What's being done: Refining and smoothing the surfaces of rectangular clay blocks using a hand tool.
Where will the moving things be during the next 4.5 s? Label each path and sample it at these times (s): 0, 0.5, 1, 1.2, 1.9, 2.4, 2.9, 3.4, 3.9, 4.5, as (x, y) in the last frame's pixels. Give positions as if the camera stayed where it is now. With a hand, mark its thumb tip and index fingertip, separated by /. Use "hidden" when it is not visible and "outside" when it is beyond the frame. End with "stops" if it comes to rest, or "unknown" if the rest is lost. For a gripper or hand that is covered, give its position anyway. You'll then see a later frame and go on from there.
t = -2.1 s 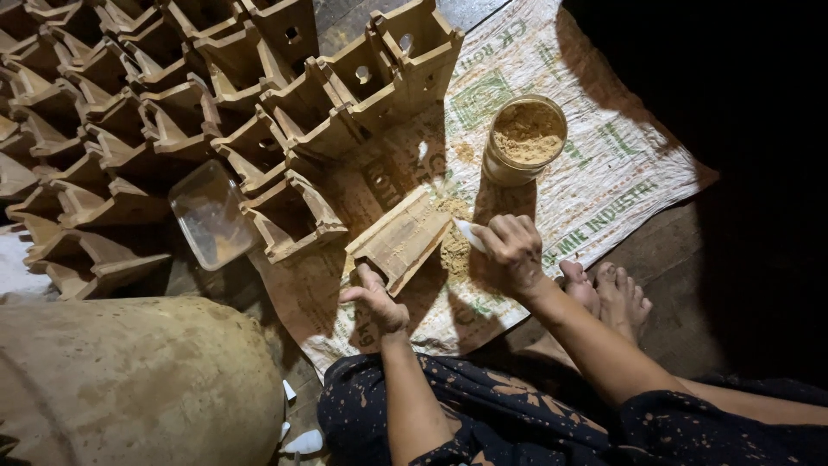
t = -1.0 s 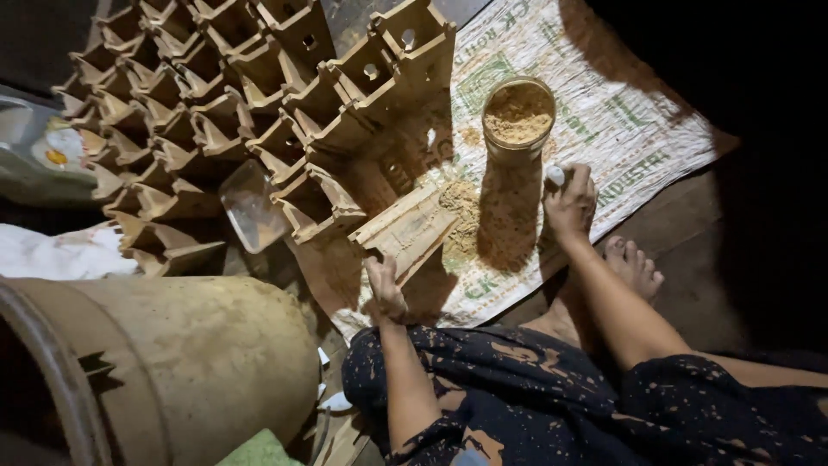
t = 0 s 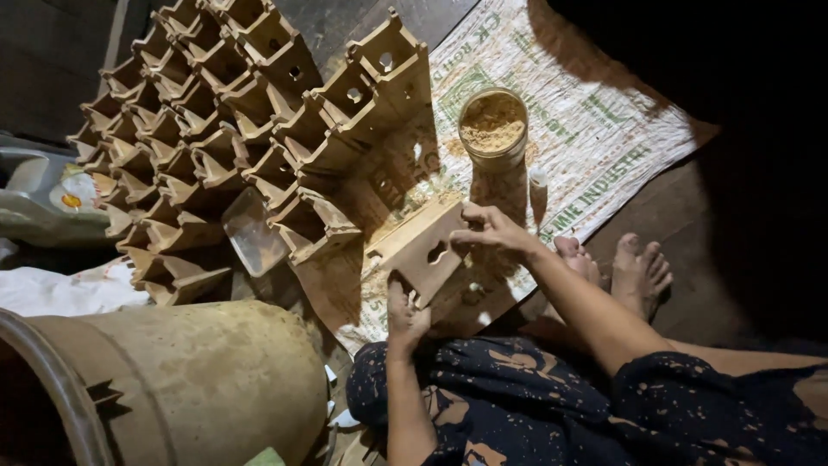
tapered hollow wooden block: (419, 247) (416, 239) (410, 219) (415, 216) (426, 221) (422, 224) (430, 228) (436, 229) (430, 231) (428, 233)
left hand: (426, 307)/(407, 277) (396, 270)/(406, 256) (411, 255)/(411, 248) (416, 260)/(418, 254) (414, 250)/(420, 245) (410, 245)/(417, 253) (414, 246)/(421, 243) (416, 247)/(422, 238) (410, 245)/(419, 244) (406, 243)/(415, 241)
right hand: (451, 240)/(471, 238) (457, 242)/(451, 217) (505, 200)/(523, 214) (502, 241)/(481, 229) (502, 232)/(494, 219) (487, 214)/(481, 205) (473, 225)/(473, 210) (480, 218)/(479, 206) (474, 227)/(478, 206) (472, 230)/(481, 208)

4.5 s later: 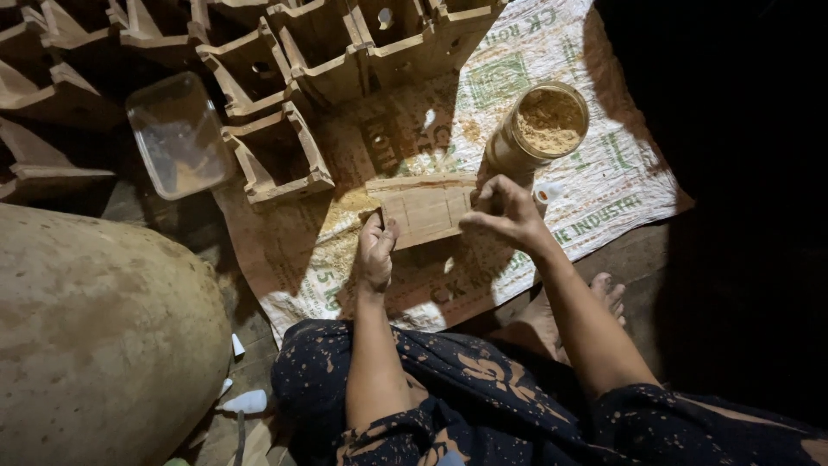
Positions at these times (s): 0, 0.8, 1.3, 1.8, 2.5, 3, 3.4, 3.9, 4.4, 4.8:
tapered hollow wooden block: (422, 210) (419, 209) (390, 193) (403, 198) (419, 208) (419, 208) (419, 208) (390, 189) (395, 195) (405, 201)
left hand: (394, 214)/(403, 214) (402, 222)/(401, 208) (369, 222)/(366, 220) (380, 213)/(379, 197) (390, 217)/(395, 208) (390, 215)/(397, 204) (392, 209)/(399, 205) (365, 213)/(365, 202) (371, 217)/(368, 199) (379, 214)/(382, 198)
right hand: (462, 220)/(478, 200) (457, 214)/(470, 195) (481, 222)/(492, 206) (489, 214)/(497, 205) (455, 217)/(471, 198) (449, 213)/(465, 193) (452, 208)/(466, 190) (484, 222)/(496, 213) (483, 232)/(489, 216) (444, 220)/(446, 215)

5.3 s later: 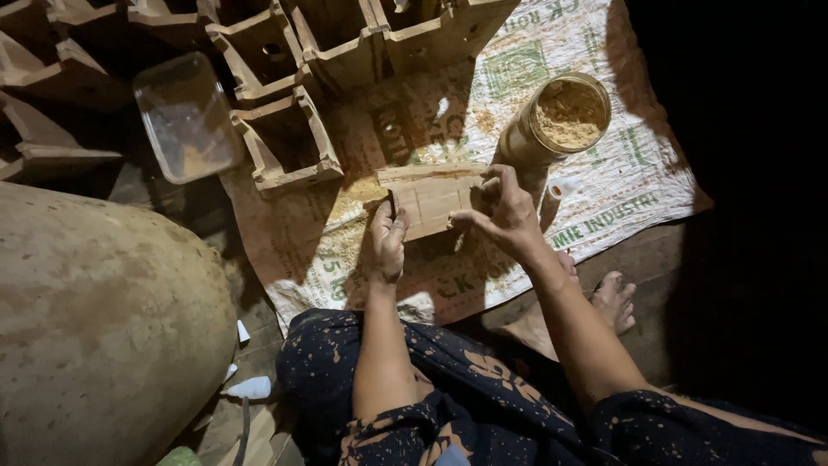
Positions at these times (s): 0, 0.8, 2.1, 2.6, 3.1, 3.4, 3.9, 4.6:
tapered hollow wooden block: (432, 199) (430, 200) (434, 201) (418, 185) stops
left hand: (405, 213)/(413, 202) (401, 209)/(411, 194) (411, 210)/(423, 214) (389, 205)/(388, 186) (382, 219)/(374, 201) (387, 219)/(383, 200) (390, 216)/(385, 196) (394, 216)/(389, 197)
right hand: (455, 214)/(485, 173) (463, 212)/(480, 168) (451, 215)/(473, 170) (496, 187)/(498, 181) (489, 215)/(509, 211) (481, 198)/(488, 195) (433, 223)/(429, 212) (415, 244)/(416, 224)

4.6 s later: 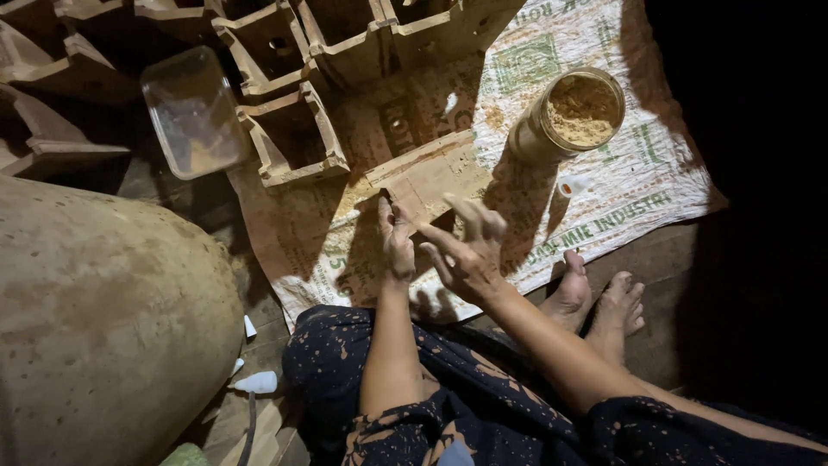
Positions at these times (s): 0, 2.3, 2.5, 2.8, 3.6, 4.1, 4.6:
left hand: (401, 211)/(397, 192) (386, 217)/(376, 199) (394, 212)/(392, 194) (396, 214)/(404, 195) (393, 225)/(389, 198) (406, 230)/(390, 209) (393, 223)/(378, 204)
right hand: (422, 241)/(423, 221) (500, 207)/(499, 205) (470, 203)/(474, 201) (424, 226)/(424, 224) (422, 244)/(402, 232) (421, 245)/(403, 235) (433, 233)/(415, 220)

